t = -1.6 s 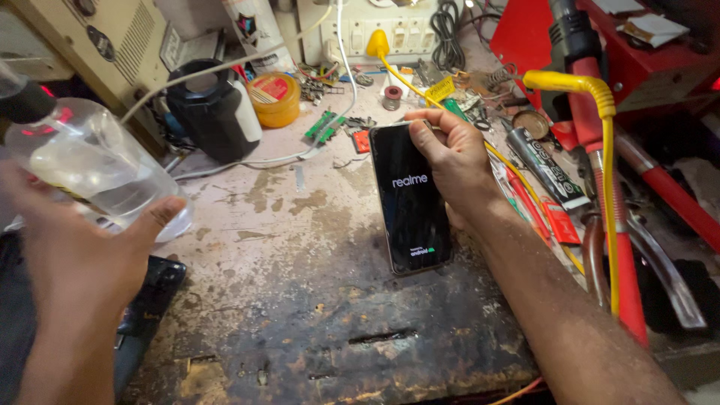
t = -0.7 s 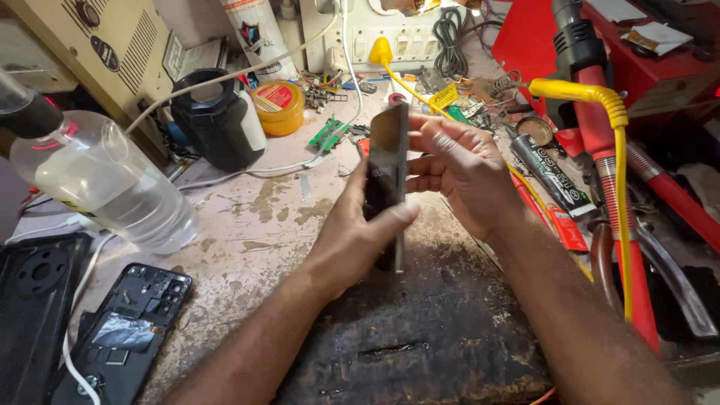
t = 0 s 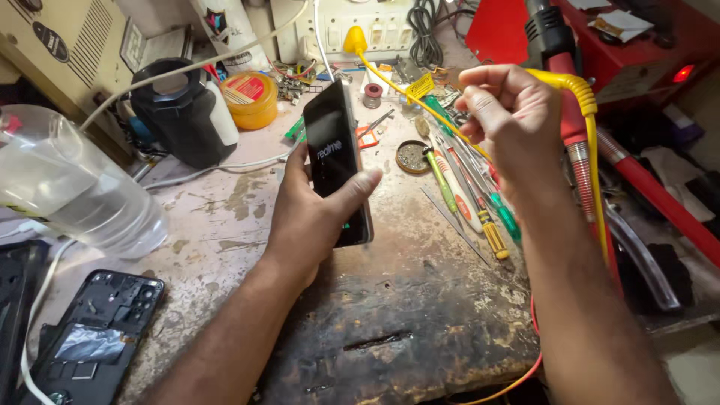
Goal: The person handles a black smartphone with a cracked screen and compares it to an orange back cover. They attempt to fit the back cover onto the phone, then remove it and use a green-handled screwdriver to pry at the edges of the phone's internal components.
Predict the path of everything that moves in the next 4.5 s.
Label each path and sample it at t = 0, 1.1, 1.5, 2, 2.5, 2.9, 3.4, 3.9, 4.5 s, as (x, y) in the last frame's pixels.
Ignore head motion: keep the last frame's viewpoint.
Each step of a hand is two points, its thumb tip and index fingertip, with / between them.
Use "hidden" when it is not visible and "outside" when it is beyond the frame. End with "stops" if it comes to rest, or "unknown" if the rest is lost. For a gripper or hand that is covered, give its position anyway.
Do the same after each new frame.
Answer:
orange-backed realme smartphone: (339, 164) (342, 179) (338, 174) (330, 178) (315, 162) (330, 170) (352, 183) (337, 178) (360, 150)
thin scratched black pry sheet: hidden hidden (691, 261) (677, 167) (623, 242) (438, 242) (431, 245) stops
left hand: (377, 176)/(329, 142) (396, 206)/(318, 150) (379, 181)/(318, 149) (367, 177)/(304, 152) (322, 147)/(287, 140) (328, 158)/(300, 140) (298, 144)/(314, 131) (263, 144)/(327, 130) (250, 127)/(328, 130)
right hand: (472, 92)/(466, 81) (717, 234)/outside (687, 276)/(719, 264) (712, 172)/(713, 170) (585, 262)/(618, 267) (449, 250)/(474, 222) (440, 198)/(431, 179) (377, 114)/(376, 108) (427, 99)/(401, 109)

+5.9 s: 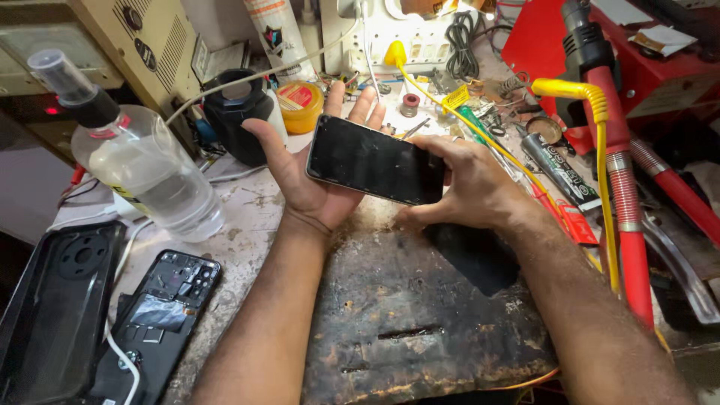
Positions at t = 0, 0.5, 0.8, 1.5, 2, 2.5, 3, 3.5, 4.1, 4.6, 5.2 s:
orange-backed realme smartphone: (375, 161) (430, 156) (425, 170) (410, 157) (387, 146) (384, 151) (395, 164) (401, 169) (377, 158) (380, 153) (375, 146)
thin scratched black pry sheet: (472, 252) (472, 252) (472, 252) (472, 252) (472, 252) (471, 248) (488, 143) (491, 131) (462, 161) (466, 157) (470, 158)
left hand: (242, 127)/(345, 82) (418, 193)/(394, 142) (434, 182)/(430, 165) (409, 153)/(418, 152) (367, 126)/(408, 139) (382, 131)/(401, 132) (404, 151)/(398, 138) (414, 162)/(401, 142) (377, 139)/(369, 130) (337, 117)/(399, 119) (315, 118)/(393, 113)
right hand: (406, 216)/(410, 148) (444, 197)/(444, 106) (446, 160)/(449, 98) (423, 180)/(412, 144) (423, 174)/(421, 147) (463, 271)/(468, 202) (478, 139)/(480, 137) (444, 157)/(463, 132) (432, 187)/(432, 180) (434, 181)/(428, 177) (439, 180)/(432, 177)

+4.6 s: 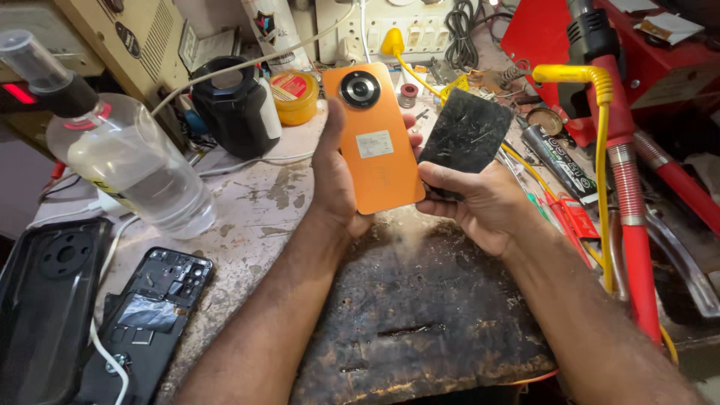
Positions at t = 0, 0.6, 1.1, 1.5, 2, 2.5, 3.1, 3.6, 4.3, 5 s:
orange-backed realme smartphone: (374, 138) (369, 131) (375, 137) (372, 130) (384, 136) (370, 129) (361, 128) (348, 132) (365, 122) (352, 130)
thin scratched black pry sheet: (464, 142) (467, 142) (471, 137) (468, 142) (464, 153) (470, 141) (471, 139) (468, 147) (487, 124) (476, 136)
left hand: (327, 99)/(393, 102) (304, 101)/(387, 95) (328, 99)/(401, 110) (319, 93)/(390, 97) (323, 93)/(407, 101) (307, 94)/(396, 92) (287, 103)/(372, 94) (280, 121)/(351, 91) (306, 108)/(387, 93) (305, 118)/(367, 104)
right hand: (430, 167)/(424, 163) (436, 166)/(428, 163) (437, 167)/(434, 159) (439, 167)/(430, 160) (446, 188)/(422, 170) (439, 176)/(431, 167) (444, 163)/(430, 162) (441, 158)/(423, 164) (460, 129)/(439, 137) (435, 140)/(429, 137)

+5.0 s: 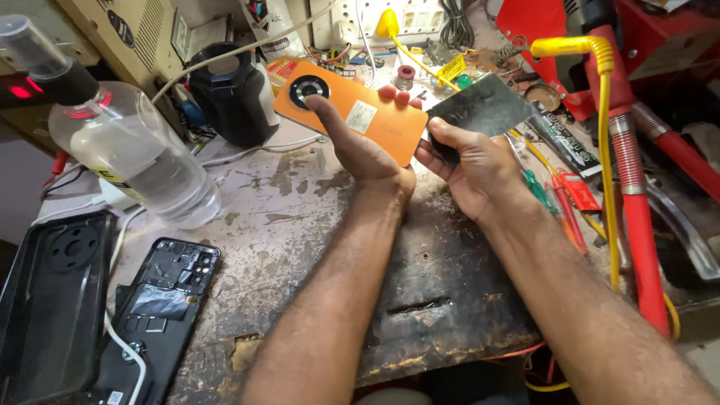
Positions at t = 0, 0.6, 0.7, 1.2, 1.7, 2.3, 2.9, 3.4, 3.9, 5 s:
orange-backed realme smartphone: (352, 114) (343, 115) (342, 113) (336, 113) (330, 112) (329, 108) (379, 80) (386, 99) (395, 132) (400, 170)
thin scratched black pry sheet: (477, 115) (467, 117) (465, 120) (450, 127) (447, 127) (442, 140) (494, 106) (501, 96) (507, 83) (494, 78)
left hand: (305, 103)/(367, 87) (298, 102)/(355, 87) (296, 103)/(351, 83) (290, 106)/(349, 90) (281, 111)/(345, 87) (281, 109)/(343, 81) (305, 81)/(382, 54) (267, 62)/(327, 55) (385, 130)/(364, 99) (430, 168)/(425, 99)
right hand: (436, 122)/(429, 119) (427, 126)/(420, 126) (423, 131)/(418, 128) (410, 150)/(407, 143) (405, 150)/(402, 140) (404, 161)/(402, 159) (460, 110)/(450, 115) (467, 104)/(458, 105) (468, 102)/(465, 104) (457, 110)/(450, 112)

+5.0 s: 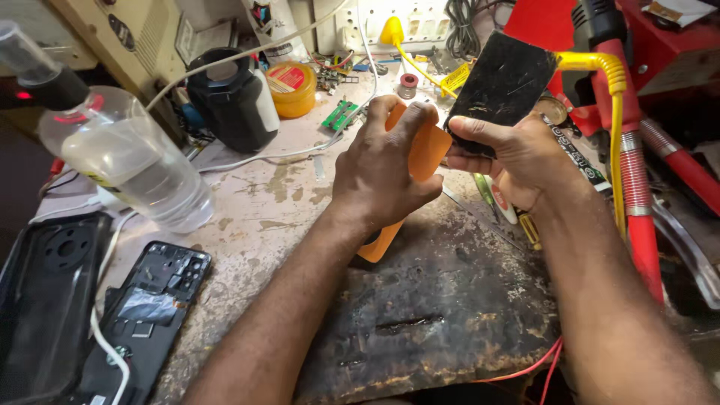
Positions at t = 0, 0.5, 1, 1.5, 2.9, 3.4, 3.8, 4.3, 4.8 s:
thin scratched black pry sheet: (501, 90) (504, 86) (490, 80) (499, 78) (497, 82) (496, 85) (495, 86) (483, 102) (474, 110)
left hand: (432, 179)/(429, 110) (433, 167)/(416, 97) (434, 167)/(416, 106) (441, 160)/(412, 93) (442, 150)/(413, 97) (439, 150)/(410, 98) (460, 181)/(393, 62) (431, 171)/(404, 93) (430, 164)/(391, 90)
right hand: (462, 122)/(455, 123) (458, 119)/(454, 122) (452, 114)/(447, 118) (456, 111)/(451, 113) (464, 108)/(460, 117) (455, 122)/(455, 116) (456, 115)/(451, 108) (444, 135)/(442, 123) (436, 147)/(432, 135)

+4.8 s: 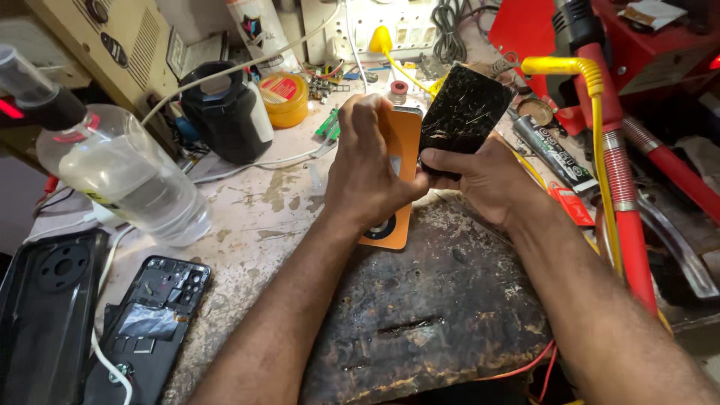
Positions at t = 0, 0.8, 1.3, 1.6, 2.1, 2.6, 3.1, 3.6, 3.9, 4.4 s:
orange-backed realme smartphone: (387, 177) (390, 162) (385, 173) (383, 177) (375, 178) (376, 180) (373, 180) (403, 183) (388, 187) (395, 152)
thin scratched black pry sheet: (464, 117) (472, 104) (453, 111) (454, 106) (442, 124) (446, 128) (445, 130) (503, 96) (495, 93) (511, 96)
left hand: (423, 171)/(383, 101) (435, 149)/(373, 91) (407, 110)/(359, 106) (401, 112)/(360, 111) (395, 116)/(357, 115) (398, 117)/(357, 115) (391, 117)/(355, 120) (443, 161)/(404, 104) (440, 201)/(446, 89) (434, 147)/(329, 84)
right hand: (428, 154)/(424, 143) (433, 135)/(428, 134) (416, 138)/(419, 137) (412, 144)/(414, 137) (410, 160)/(407, 153) (413, 164)/(411, 156) (411, 166)/(408, 161) (469, 104)/(461, 108) (445, 139)/(439, 117) (452, 119)/(455, 116)

